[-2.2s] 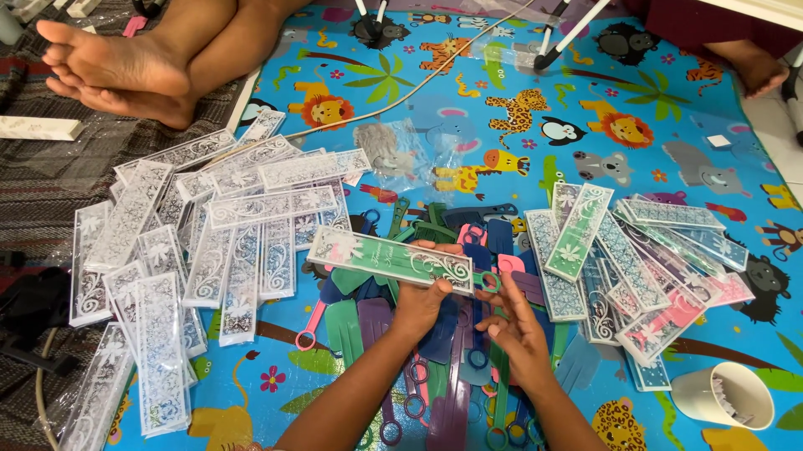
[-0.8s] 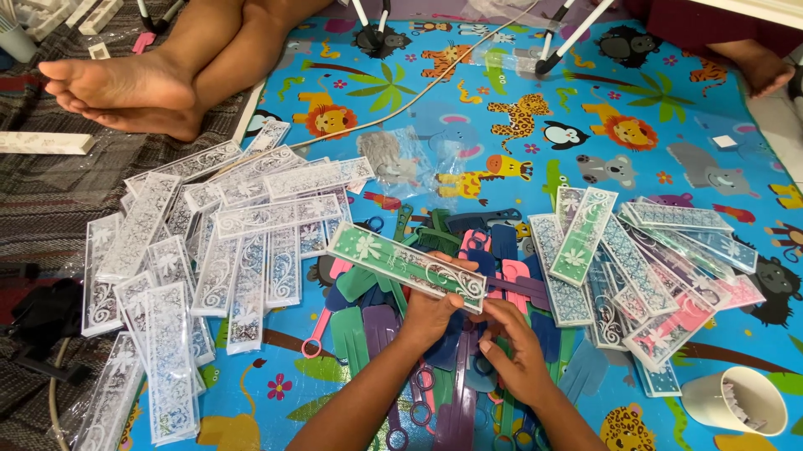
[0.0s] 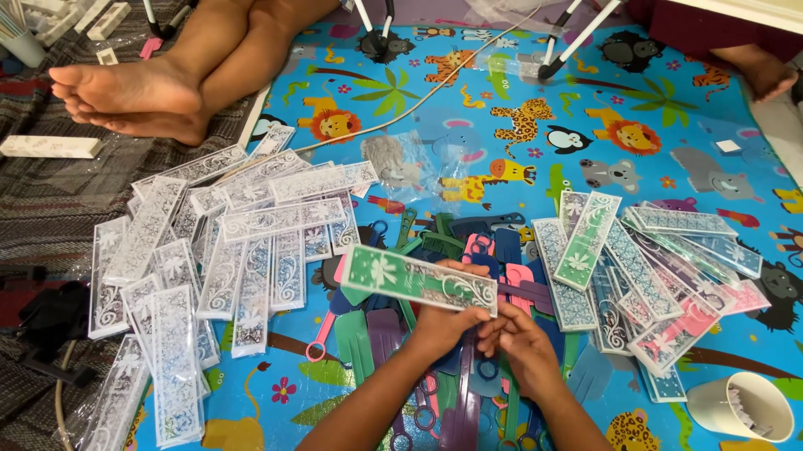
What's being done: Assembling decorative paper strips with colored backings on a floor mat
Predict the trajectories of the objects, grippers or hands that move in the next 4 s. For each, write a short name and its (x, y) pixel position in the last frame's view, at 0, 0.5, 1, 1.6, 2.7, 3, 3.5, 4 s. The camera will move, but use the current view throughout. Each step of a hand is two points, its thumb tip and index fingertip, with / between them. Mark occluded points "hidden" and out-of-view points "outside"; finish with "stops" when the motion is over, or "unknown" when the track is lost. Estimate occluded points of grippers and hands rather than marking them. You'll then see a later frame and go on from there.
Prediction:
clear box with white floral pattern: (419, 281) (525, 369) (486, 373) (493, 382) stops
green folding plastic fan: (414, 279) (524, 375) (484, 378) (490, 388) stops
left hand: (489, 314)/(464, 271) (493, 340)/(535, 321) (512, 322)/(512, 291) (508, 320)/(498, 310) (494, 303)/(487, 309) stops
right hand: (502, 337)/(491, 302) (540, 310)/(533, 297) (519, 318)/(531, 305) (517, 318)/(527, 318) (517, 318)/(513, 312) (517, 319)/(514, 315) stops

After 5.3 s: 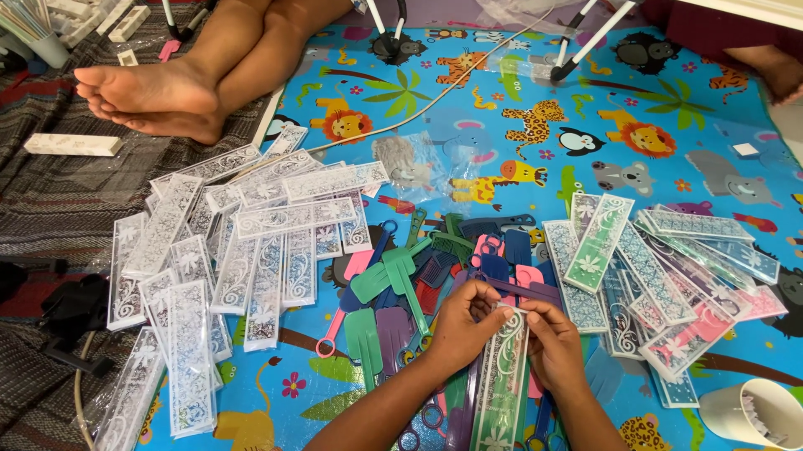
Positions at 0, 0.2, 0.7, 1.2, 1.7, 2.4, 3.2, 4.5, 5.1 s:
clear box with white floral pattern: (502, 382) (502, 383) (506, 383) (526, 389) (522, 388) (517, 389) (519, 390) (512, 392) (514, 397)
green folding plastic fan: (501, 388) (501, 389) (506, 389) (527, 395) (523, 394) (518, 395) (520, 396) (512, 399) (514, 403)
left hand: (510, 310)/(498, 302) (511, 310)/(503, 297) (510, 308)/(507, 307) (513, 314)/(497, 323) (510, 313)/(505, 323) (511, 318)/(505, 322) (515, 319)/(513, 322) (506, 313)/(500, 319) (510, 316)/(502, 323)
right hand: (531, 315)/(523, 308) (531, 315)/(523, 308) (532, 313)/(524, 308) (526, 318)/(521, 317) (525, 318)/(520, 318) (518, 318)/(513, 318) (524, 318)/(522, 316) (514, 316)/(508, 317) (514, 321)/(512, 320)

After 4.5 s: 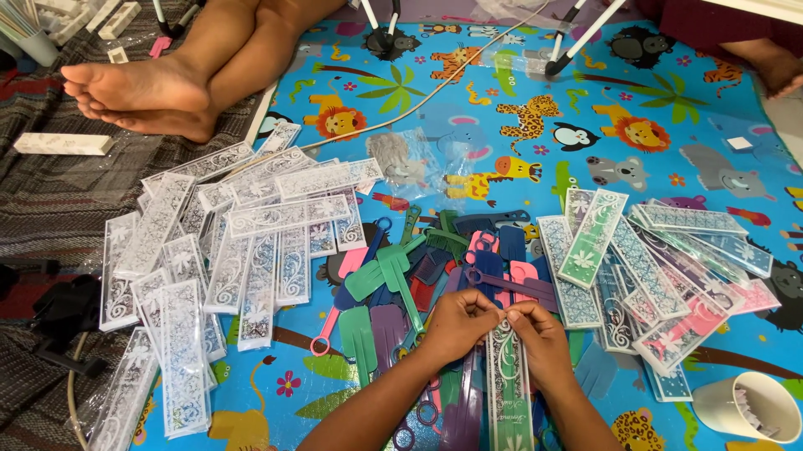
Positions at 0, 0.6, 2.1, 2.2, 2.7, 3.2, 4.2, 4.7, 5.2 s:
clear box with white floral pattern: (509, 390) (511, 394) (514, 393) (514, 393) (511, 396) (511, 385) (504, 378) (460, 275) (474, 288)
green folding plastic fan: (509, 396) (511, 400) (515, 399) (515, 399) (512, 403) (511, 391) (505, 384) (466, 279) (480, 289)
left hand: (502, 311)/(497, 317) (506, 314)/(499, 320) (506, 320)/(497, 321) (507, 318)/(502, 316) (502, 319)/(501, 324) (505, 308)/(501, 308) (491, 298)/(484, 301) (392, 241)/(389, 248) (412, 251)/(406, 257)
right hand: (511, 314)/(505, 314) (511, 318)/(509, 318) (514, 320)/(515, 319) (514, 320)/(515, 319) (510, 324)/(512, 327) (521, 313)/(523, 314) (519, 312)/(517, 302) (509, 318)/(511, 289) (540, 305)/(534, 284)

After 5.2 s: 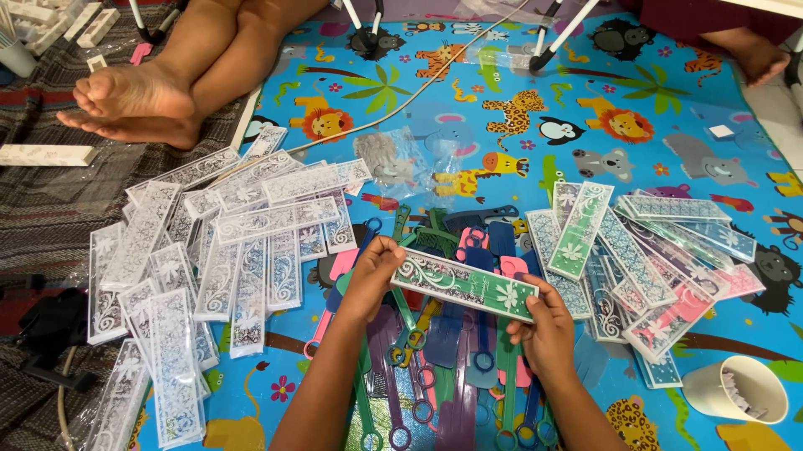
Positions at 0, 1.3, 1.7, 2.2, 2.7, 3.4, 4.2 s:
clear box with white floral pattern: (464, 284) (465, 315) (470, 370) (476, 387) (484, 388) (460, 310) (461, 295)
green folding plastic fan: (470, 286) (470, 316) (474, 365) (477, 381) (484, 381) (457, 305) (456, 291)
left hand: (402, 250)/(396, 256) (436, 282)/(446, 288) (471, 333)/(479, 301) (479, 314)/(478, 313) (478, 315)/(478, 316) (410, 255)/(410, 260) (406, 250)/(410, 231)
right hand: (530, 298)/(524, 278) (517, 298)/(515, 296) (512, 307)/(509, 307) (491, 320)/(490, 314) (493, 317)/(492, 315) (483, 332)/(479, 293) (505, 310)/(497, 292)

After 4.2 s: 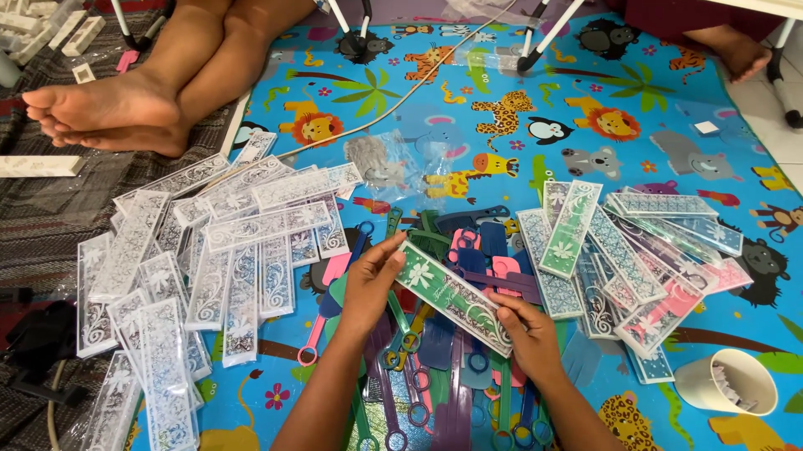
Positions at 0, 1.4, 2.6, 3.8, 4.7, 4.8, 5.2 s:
clear box with white floral pattern: (457, 298) (481, 392) (481, 394) (491, 392) (503, 388) stops
green folding plastic fan: (452, 294) (481, 386) (482, 388) (490, 386) (502, 382) stops
left hand: (401, 255)/(404, 236) (483, 320)/(473, 324) (485, 321)/(482, 320) (479, 318)/(470, 321) (487, 319)/(473, 321) stops
right hand: (501, 312)/(492, 294) (485, 320)/(490, 323) (489, 318)/(489, 326) (489, 317)/(495, 323) (499, 316)/(504, 323) stops

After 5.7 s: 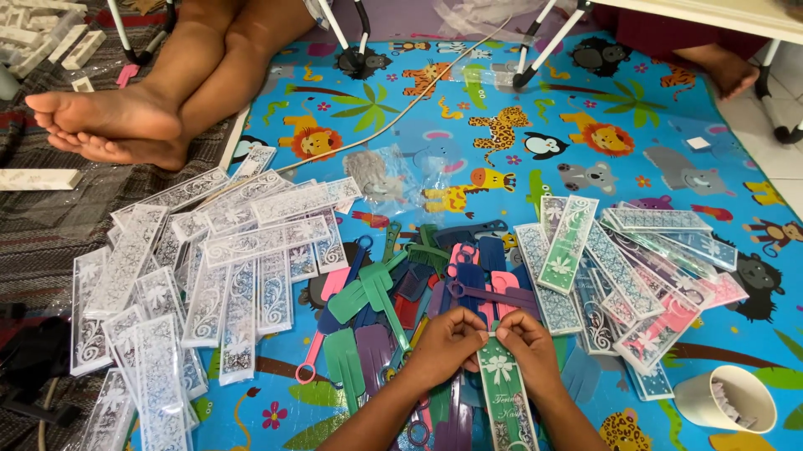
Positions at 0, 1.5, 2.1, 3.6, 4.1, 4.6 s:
clear box with white floral pattern: (506, 403) (502, 410) (521, 395) (526, 403) (511, 404) (496, 407)
green folding plastic fan: (504, 397) (501, 404) (518, 388) (525, 397) (511, 398) (496, 400)
right hand: (499, 330)/(500, 334) (498, 331)/(501, 338) (511, 317)/(513, 332) (520, 316)/(511, 338) (507, 321)/(512, 337) (517, 317)/(502, 328)

